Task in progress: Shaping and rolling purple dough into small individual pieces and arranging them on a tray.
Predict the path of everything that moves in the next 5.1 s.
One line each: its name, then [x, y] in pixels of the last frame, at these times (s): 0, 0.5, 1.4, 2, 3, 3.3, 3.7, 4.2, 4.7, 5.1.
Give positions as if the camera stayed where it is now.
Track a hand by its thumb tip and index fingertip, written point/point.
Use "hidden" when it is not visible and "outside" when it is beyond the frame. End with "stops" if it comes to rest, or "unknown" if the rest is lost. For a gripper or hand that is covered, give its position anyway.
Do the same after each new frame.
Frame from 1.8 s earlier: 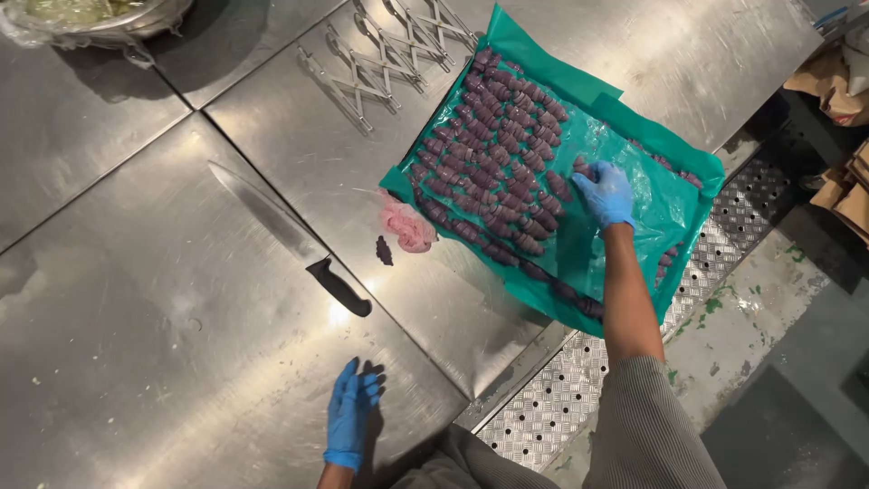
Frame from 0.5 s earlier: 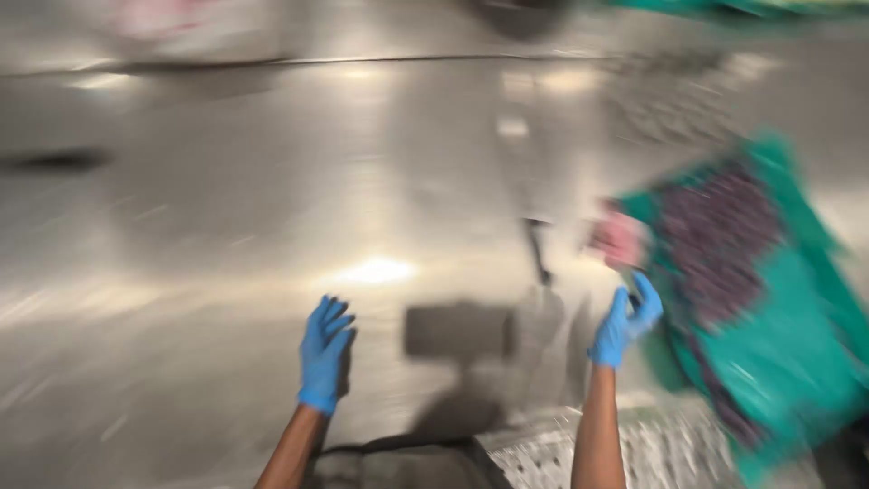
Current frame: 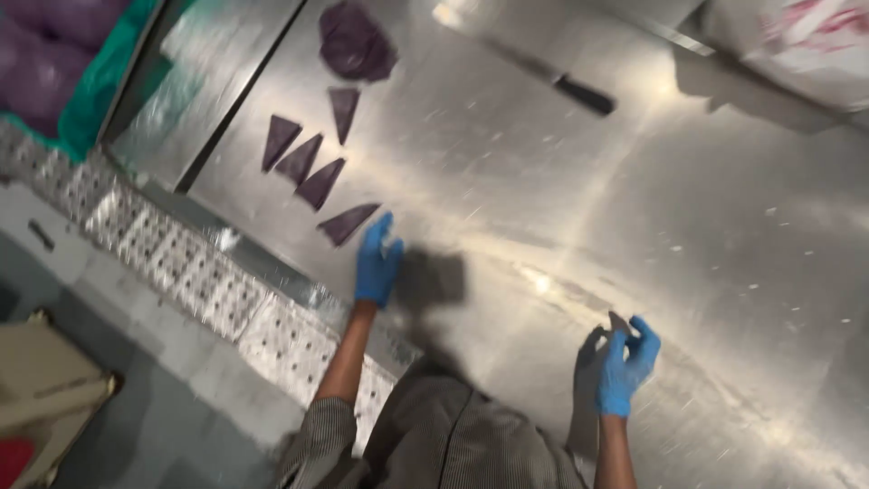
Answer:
purple dough triangle: [348, 223] [381, 212] [505, 275] [580, 335] [578, 316] [574, 316] [583, 299] [588, 290] [582, 306] [573, 313]
purple dough triangle: [348, 223] [380, 212] [534, 305] [694, 394] stops
left hand: [398, 240]/[386, 215] [369, 228]/[357, 212] [502, 279]/[516, 254] [573, 347]/[581, 309] [557, 392]/[564, 341] [563, 389]/[565, 337] [562, 389]/[567, 338] [565, 392]/[568, 341] [532, 356]/[541, 332] [535, 333]/[542, 328]
right hand: [621, 331]/[631, 323] [564, 313]/[578, 303] [534, 313]/[536, 299] [606, 372]/[577, 364] [579, 310]/[566, 303] [579, 306]/[565, 299] [611, 251]/[596, 248] [633, 203]/[619, 203] [578, 358]/[591, 337] [570, 354]/[573, 340]

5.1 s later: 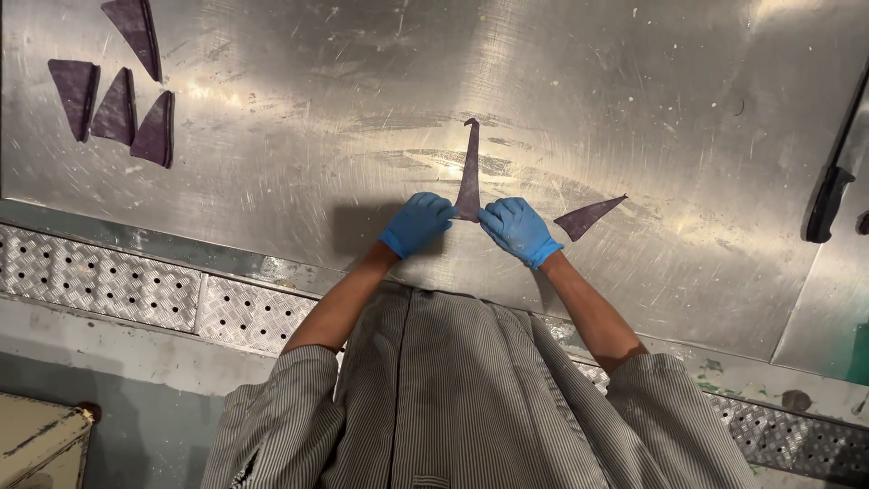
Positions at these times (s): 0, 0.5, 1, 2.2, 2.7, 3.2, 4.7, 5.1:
purple dough triangle: [470, 185] [467, 186] [466, 182] [468, 183] [468, 183] [471, 178] [484, 188] [520, 205]
left hand: [448, 220]/[452, 212] [452, 210]/[444, 211] [462, 202]/[456, 182] [457, 211]/[454, 207] [459, 217]/[458, 208] [464, 211]/[465, 197] [473, 191]/[479, 180] [502, 206]/[520, 195]
right hand: [483, 225]/[480, 210] [476, 221]/[477, 211] [475, 210]/[475, 205] [465, 215]/[479, 206] [471, 214]/[472, 203] [470, 210]/[472, 196] [475, 206]/[494, 161] [517, 221]/[537, 160]

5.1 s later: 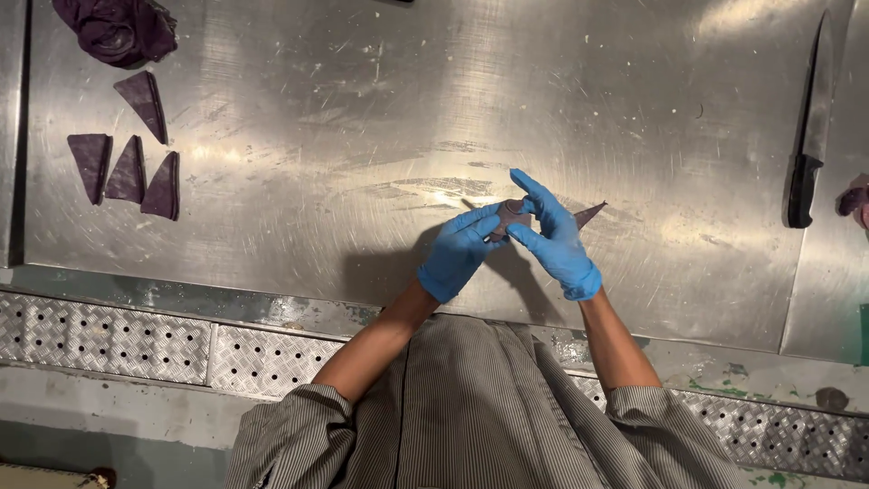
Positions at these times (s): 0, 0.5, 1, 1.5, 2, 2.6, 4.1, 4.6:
purple dough triangle: [509, 216] [524, 230] [524, 230] [519, 228] [524, 234] [531, 246] [798, 313] outside
left hand: [493, 219]/[510, 208] [515, 251]/[526, 238] [512, 245]/[522, 228] [512, 243]/[524, 222] [514, 249]/[524, 224] [520, 256]/[533, 229] [769, 296]/[785, 304] [682, 238]/[683, 224]
right hand: [508, 231]/[518, 173] [525, 246]/[534, 182] [533, 242]/[541, 181] [523, 246]/[531, 184] [536, 241]/[549, 184] [547, 253]/[565, 196] [777, 330]/[806, 290] outside

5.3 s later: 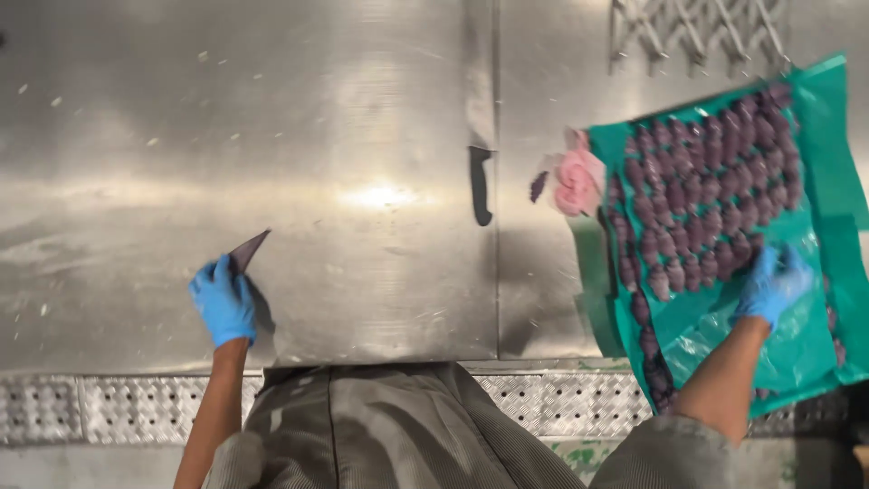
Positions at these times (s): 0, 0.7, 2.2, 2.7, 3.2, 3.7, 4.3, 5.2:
purple dough triangle: [244, 253] [278, 334] [244, 314] [231, 304] [227, 318] [239, 317] [228, 320] [233, 315]
left hand: [240, 276]/[226, 255] [342, 313]/[344, 300] [356, 355]/[327, 310] [353, 357]/[327, 312] [308, 338]/[295, 313] [296, 319]/[301, 310] [306, 309]/[292, 299] [306, 309]/[299, 311]
right hand: [764, 246]/[776, 245] [390, 308]/[363, 315] [296, 261]/[292, 261] [278, 182]/[273, 189] [316, 342]/[309, 318] [323, 319]/[314, 311] [309, 312]/[310, 301] [305, 321]/[309, 309]

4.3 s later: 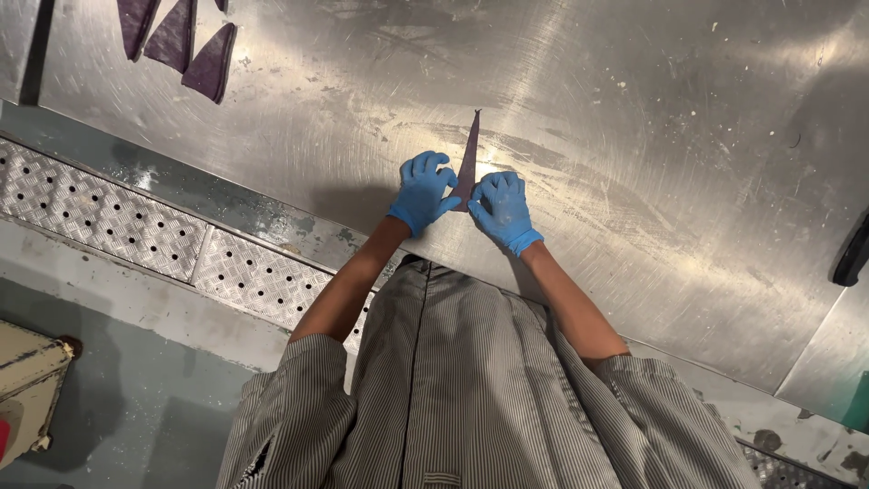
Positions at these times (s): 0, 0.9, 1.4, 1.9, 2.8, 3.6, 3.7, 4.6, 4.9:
purple dough triangle: [467, 174] [467, 172] [467, 171] [468, 170] [467, 173] [482, 191] [491, 199] [524, 230] [541, 241]
left hand: [459, 203]/[452, 186] [452, 202]/[446, 201] [456, 200]/[455, 186] [455, 200]/[456, 190] [462, 204]/[464, 180] [468, 189]/[477, 182] [490, 220]/[488, 196] [512, 238]/[527, 222] [528, 253]/[544, 238]
right hand: [471, 206]/[477, 195] [462, 213]/[472, 203] [461, 217]/[469, 203] [465, 206]/[466, 194] [466, 202]/[471, 184] [489, 197]/[493, 157] [497, 204]/[500, 165] [532, 238]/[542, 192] [543, 255]/[562, 210]

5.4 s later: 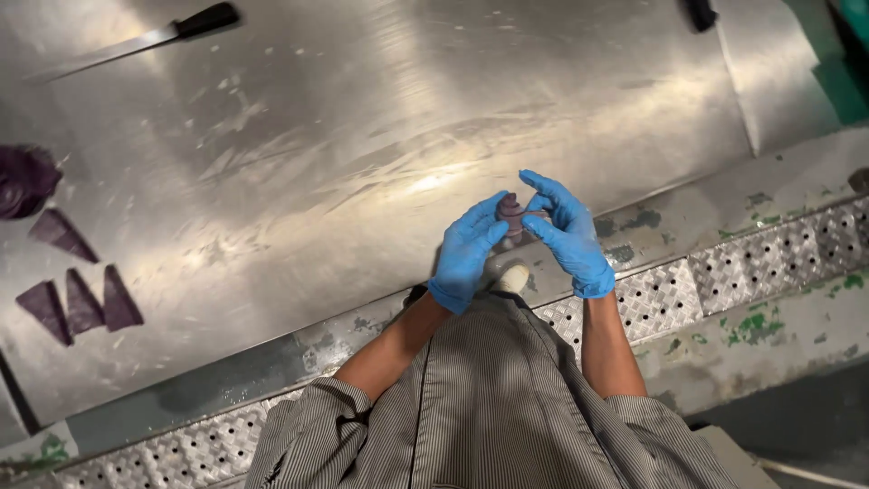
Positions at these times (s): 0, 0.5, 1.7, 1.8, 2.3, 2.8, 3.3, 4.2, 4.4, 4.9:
purple dough triangle: [511, 216] [605, 246] [824, 233] [857, 216] outside outside hidden hidden hidden hidden
left hand: [502, 226]/[504, 195] [596, 261]/[602, 235] [808, 228]/[819, 218] [832, 214]/[842, 203] [850, 126]/[852, 143] [714, 154]/[720, 156] [619, 201]/[618, 195] [441, 305]/[443, 294] [414, 307]/[397, 305] [333, 334]/[330, 323]
right hand: [524, 223]/[524, 177] [613, 261]/[627, 215] [836, 245]/[857, 213] outside outside outside outside [467, 162]/[475, 163] [379, 198]/[364, 184] [252, 236]/[230, 223]

